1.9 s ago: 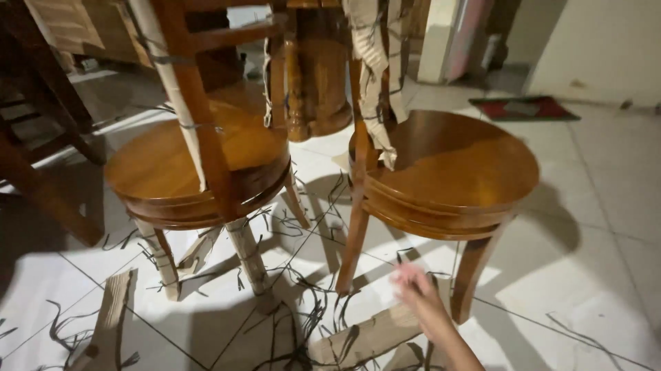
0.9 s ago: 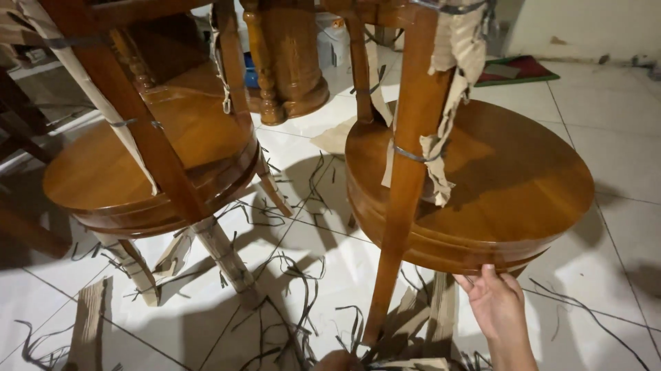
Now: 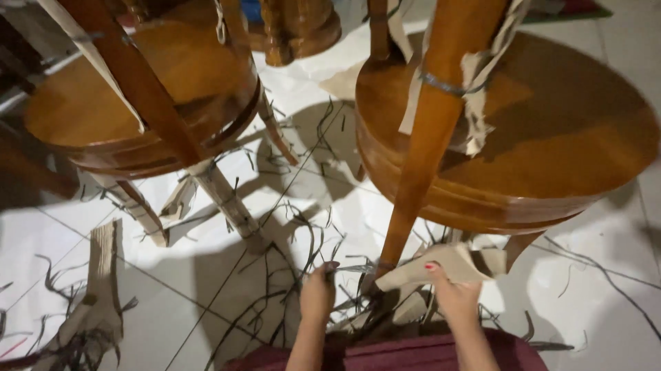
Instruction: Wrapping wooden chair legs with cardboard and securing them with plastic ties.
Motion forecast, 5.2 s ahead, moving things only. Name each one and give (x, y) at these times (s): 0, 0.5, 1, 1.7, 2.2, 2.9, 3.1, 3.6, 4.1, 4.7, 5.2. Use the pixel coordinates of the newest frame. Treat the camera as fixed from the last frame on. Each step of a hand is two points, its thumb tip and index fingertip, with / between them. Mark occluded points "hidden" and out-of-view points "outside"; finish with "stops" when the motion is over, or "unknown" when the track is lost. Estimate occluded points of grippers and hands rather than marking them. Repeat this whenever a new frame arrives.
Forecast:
brown cardboard strip: (444, 266) (401, 264) (403, 259) (402, 233) (402, 233) (402, 233) (402, 233) (401, 229) (396, 232) (402, 214) (402, 214)
black plastic tie: hidden hidden hidden (372, 303) (416, 284) (414, 255) (406, 245) (404, 239) (378, 218) (399, 243) (409, 242)
left hand: (331, 278)/(337, 268) (388, 349)/(388, 338) (384, 343)/(376, 341) (360, 307)/(368, 320) (343, 314)/(337, 277) (410, 270)/(406, 271) (392, 243)/(394, 242) (394, 233)/(388, 218) (395, 234)/(386, 217) (401, 247)/(410, 245) (398, 245)/(387, 245)
right hand: (429, 265)/(434, 257) (385, 277)/(392, 266) (398, 266)/(418, 254) (392, 292)/(386, 287) (417, 280)/(406, 279) (417, 254)/(412, 254) (425, 241)/(418, 245) (426, 238)/(418, 235) (429, 242)/(432, 232) (411, 250)/(415, 245) (417, 251)/(414, 250)

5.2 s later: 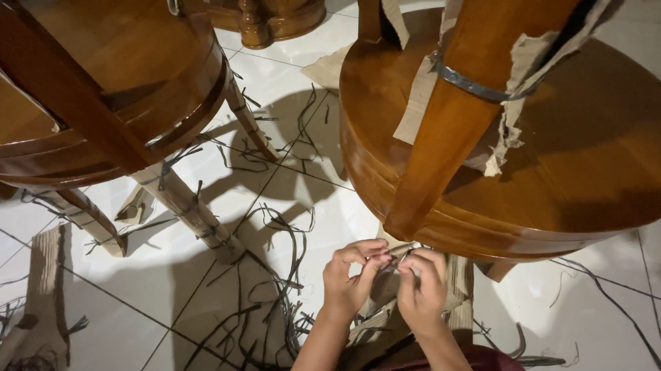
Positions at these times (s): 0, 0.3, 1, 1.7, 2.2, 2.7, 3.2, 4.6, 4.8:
black plastic tie: (396, 254) (397, 256) (396, 263) (396, 265) (394, 263) (393, 256) (394, 257) (404, 261) (405, 263)
left hand: (383, 259)/(371, 260) (386, 264)/(378, 261) (387, 264)/(387, 252) (398, 282)/(390, 268) (388, 268)/(383, 264) (365, 253)/(352, 258) (366, 254)/(351, 246) (400, 265)/(398, 261) (397, 265)/(398, 262)
right hand: (405, 262)/(401, 261) (401, 264)/(398, 263) (401, 271)/(397, 267) (402, 268)/(400, 261) (410, 266)/(397, 273) (422, 279)/(406, 277) (429, 267)/(409, 272) (425, 271)/(410, 278) (415, 274)/(402, 281)

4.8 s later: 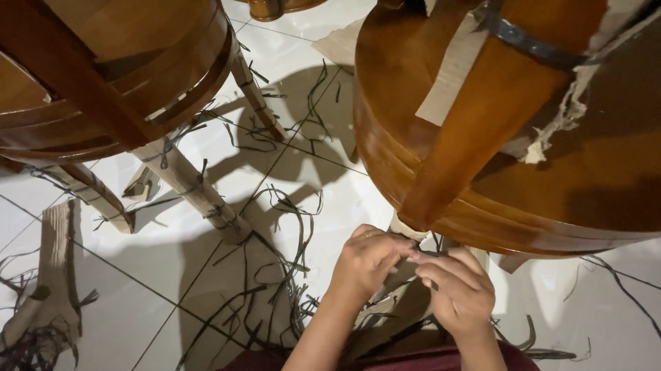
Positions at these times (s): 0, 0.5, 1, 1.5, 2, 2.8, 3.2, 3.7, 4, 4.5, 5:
black plastic tie: (419, 253) (420, 252) (415, 247) (414, 246) (406, 249) (408, 240) (399, 246) (401, 248) (402, 249) (410, 243) (398, 246)
left hand: (410, 254)/(411, 251) (410, 253)/(414, 253) (415, 252)/(417, 254) (410, 249)/(412, 248) (406, 257)/(396, 228) (387, 257)/(397, 253) (403, 254)/(377, 233) (403, 257)/(388, 231) (401, 260)/(379, 226) (394, 244)/(372, 242) (380, 317)/(375, 299)
right hand: (429, 265)/(415, 272) (420, 269)/(418, 261) (426, 254)/(420, 253) (423, 253)/(419, 251) (415, 256)/(416, 248) (422, 249)/(419, 245) (412, 254)/(410, 250) (413, 257)/(409, 253) (416, 257)/(408, 257) (424, 254)/(434, 252) (433, 279)/(432, 271)

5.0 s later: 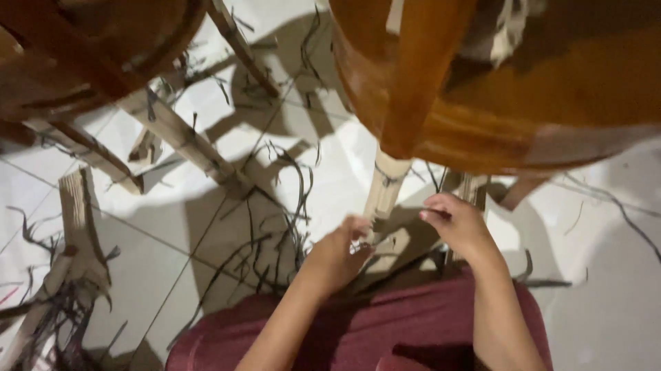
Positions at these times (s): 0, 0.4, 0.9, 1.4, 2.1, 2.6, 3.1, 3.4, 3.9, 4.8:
black plastic tie: hidden (352, 237) (343, 238) (367, 228) (410, 208) (387, 183) (392, 208) (390, 210) (383, 206) (386, 211)
left hand: (373, 248)/(369, 234) (373, 321)/(374, 312) (364, 299)/(362, 283) (369, 235)/(376, 229) (348, 221)/(353, 221) (350, 182)/(360, 170) (370, 195)/(369, 199) (389, 208)/(388, 201) (383, 204)/(387, 215) (379, 205)/(391, 216)
right hand: (427, 213)/(426, 206) (367, 253)/(367, 249) (351, 243)/(360, 251) (377, 244)/(372, 244) (455, 185)/(453, 188) (406, 185)/(401, 182) (408, 212)/(406, 216) (392, 223)/(392, 224) (388, 213)/(385, 205) (393, 208)/(388, 212)

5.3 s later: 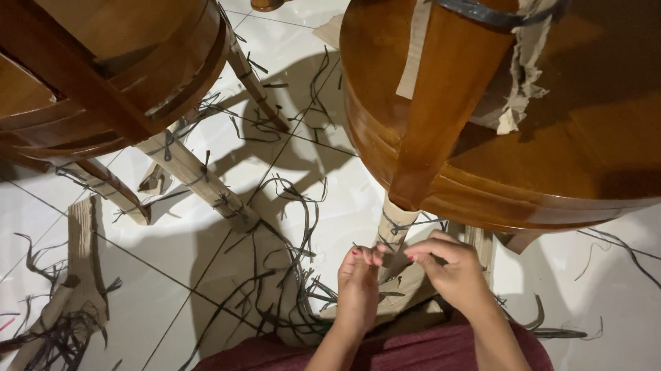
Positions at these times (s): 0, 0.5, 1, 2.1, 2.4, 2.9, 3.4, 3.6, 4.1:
black plastic tie: (390, 249) (391, 241) (403, 245) (401, 250) (400, 248) (395, 246) (395, 249) (395, 246) (399, 252)
left hand: (365, 251)/(372, 263) (373, 239)/(378, 261) (396, 251)/(402, 245) (402, 254)/(403, 245) (402, 253)/(402, 245) (392, 251)/(399, 245) (394, 249)/(407, 253) (393, 251)/(402, 258) (398, 253)/(399, 247)
right hand: (411, 253)/(404, 252) (423, 234)/(414, 234) (419, 244)/(412, 246) (407, 261)/(405, 251) (411, 250)/(408, 246) (399, 252)/(398, 244) (388, 268)/(394, 243) (398, 259)/(399, 244) (404, 254)/(398, 244)

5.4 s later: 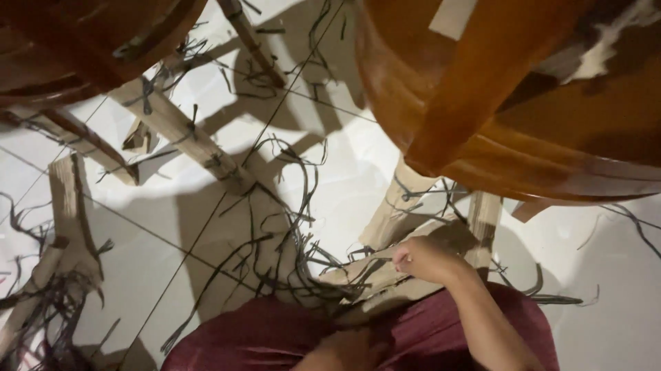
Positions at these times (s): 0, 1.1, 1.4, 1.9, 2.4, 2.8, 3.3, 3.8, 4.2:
black plastic tie: (393, 262) (433, 297) outside (419, 340) (409, 231) (382, 197) (386, 221) (389, 245) (399, 252)
left hand: (388, 345)/(375, 341) outside outside (399, 349)/(400, 366) (361, 240)/(364, 239) (367, 195)/(378, 197) (373, 236)/(372, 222) (374, 250)/(381, 248) (398, 249)/(406, 244)
right hand: (397, 263)/(396, 270) (439, 308)/(432, 314) outside (413, 359)/(405, 319) (441, 219)/(443, 215) (418, 197)/(413, 195) (424, 218)/(421, 216) (408, 256)/(412, 270) (407, 265)/(405, 269)

